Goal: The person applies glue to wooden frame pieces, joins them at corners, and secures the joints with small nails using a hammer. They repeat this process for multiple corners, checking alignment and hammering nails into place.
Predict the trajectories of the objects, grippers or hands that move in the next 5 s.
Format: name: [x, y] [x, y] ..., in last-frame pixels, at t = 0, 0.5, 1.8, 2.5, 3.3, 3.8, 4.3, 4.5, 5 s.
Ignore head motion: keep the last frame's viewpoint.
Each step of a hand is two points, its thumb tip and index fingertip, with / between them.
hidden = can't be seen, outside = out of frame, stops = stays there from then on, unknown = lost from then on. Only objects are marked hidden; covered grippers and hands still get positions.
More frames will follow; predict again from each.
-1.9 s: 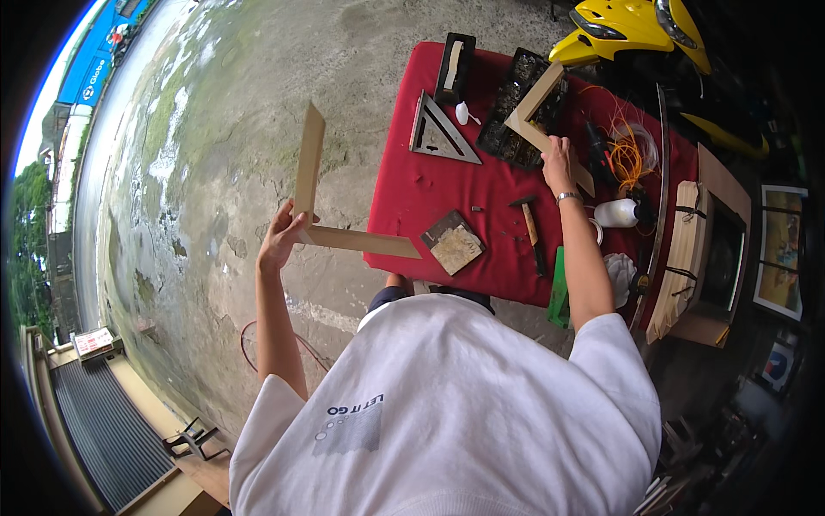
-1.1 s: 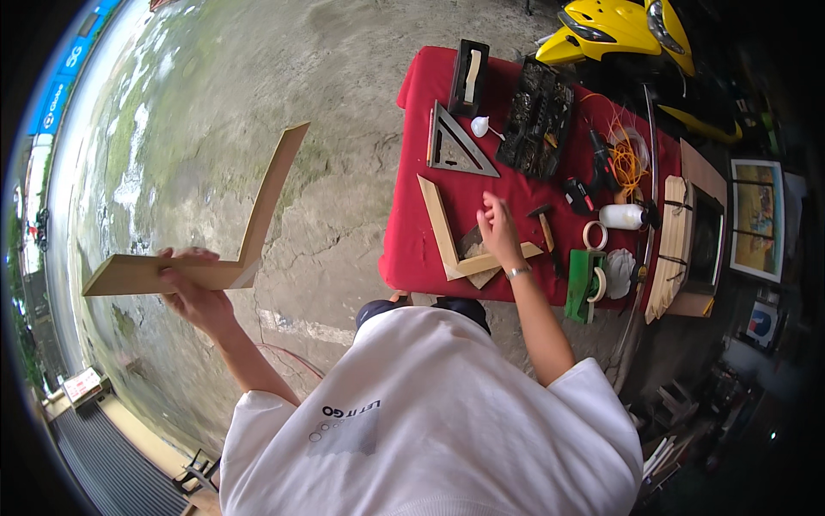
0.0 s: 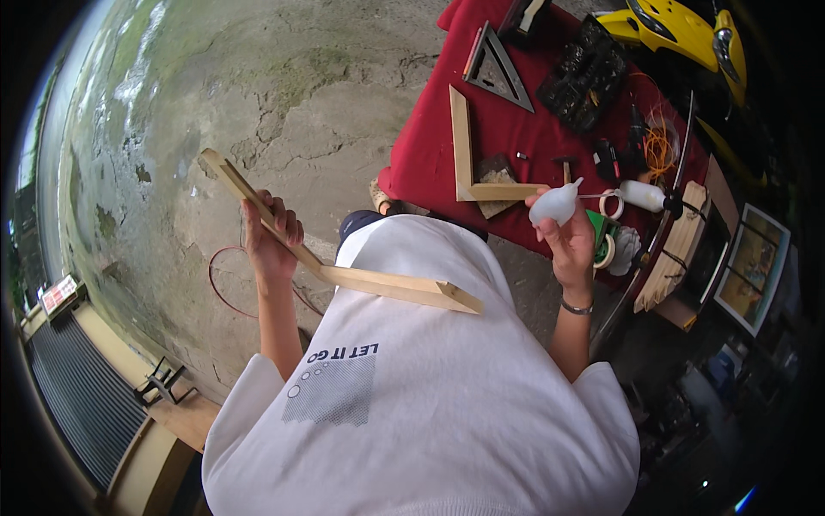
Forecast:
L-shaped wooden frame half with taped corner: [324, 272] [338, 262] [356, 229] [354, 228] [352, 226] [402, 204] [385, 198] [387, 196] [391, 194]
small white squeeze glue bottle: [554, 206] [596, 256] [604, 233] [609, 236] [623, 238] [586, 226] [544, 234] [549, 229] [566, 224]
left hand: [241, 204]/[268, 202] [243, 226]/[270, 211] [229, 238]/[260, 194] [229, 242]/[258, 198] [223, 235]/[254, 194] [400, 215]/[396, 198] [417, 214]/[413, 202] stops
right hand: [544, 217]/[544, 191] [609, 273]/[601, 246] [608, 237]/[603, 216] [611, 240]/[605, 220] [629, 241]/[621, 222] [603, 249]/[592, 172] [539, 242]/[537, 179] [538, 235]/[539, 182] [548, 229]/[548, 181]

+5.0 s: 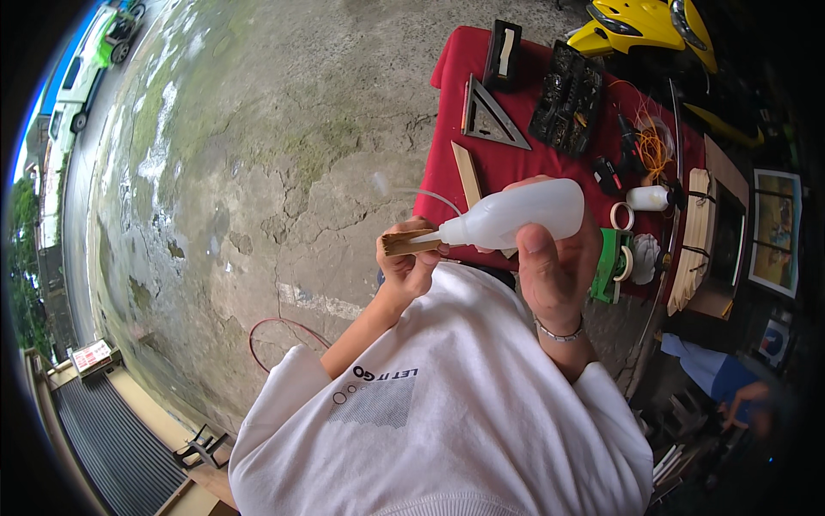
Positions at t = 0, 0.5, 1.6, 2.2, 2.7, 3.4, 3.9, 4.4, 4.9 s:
L-shaped wooden frame half with taped corner: [414, 241] [421, 239] [342, 310] [320, 286] [300, 224] [295, 262] [320, 302] [317, 306] [327, 299]
L-shaped light wooden frame half: [473, 196] [473, 196] [473, 196] [473, 196] [555, 253] [559, 265] [562, 265] [557, 259] [549, 259]
small white squeeze glue bottle: [518, 215] [535, 212] [517, 97] [525, 100] stops
left hand: [439, 250]/[434, 241] [430, 247]/[429, 232] [252, 298]/[263, 289] [236, 251]/[251, 245] [234, 172]/[248, 168] [219, 222]/[233, 216] [242, 262]/[255, 255] [241, 263]/[253, 255] [257, 243]/[270, 240]
right hand: [527, 232]/[524, 198] [546, 217]/[537, 181] [508, 102]/[515, 97] [510, 119]/[537, 110] [498, 223]/[529, 235] [501, 223]/[532, 226] [501, 228]/[534, 228] [501, 229]/[531, 226] [501, 237]/[529, 227]

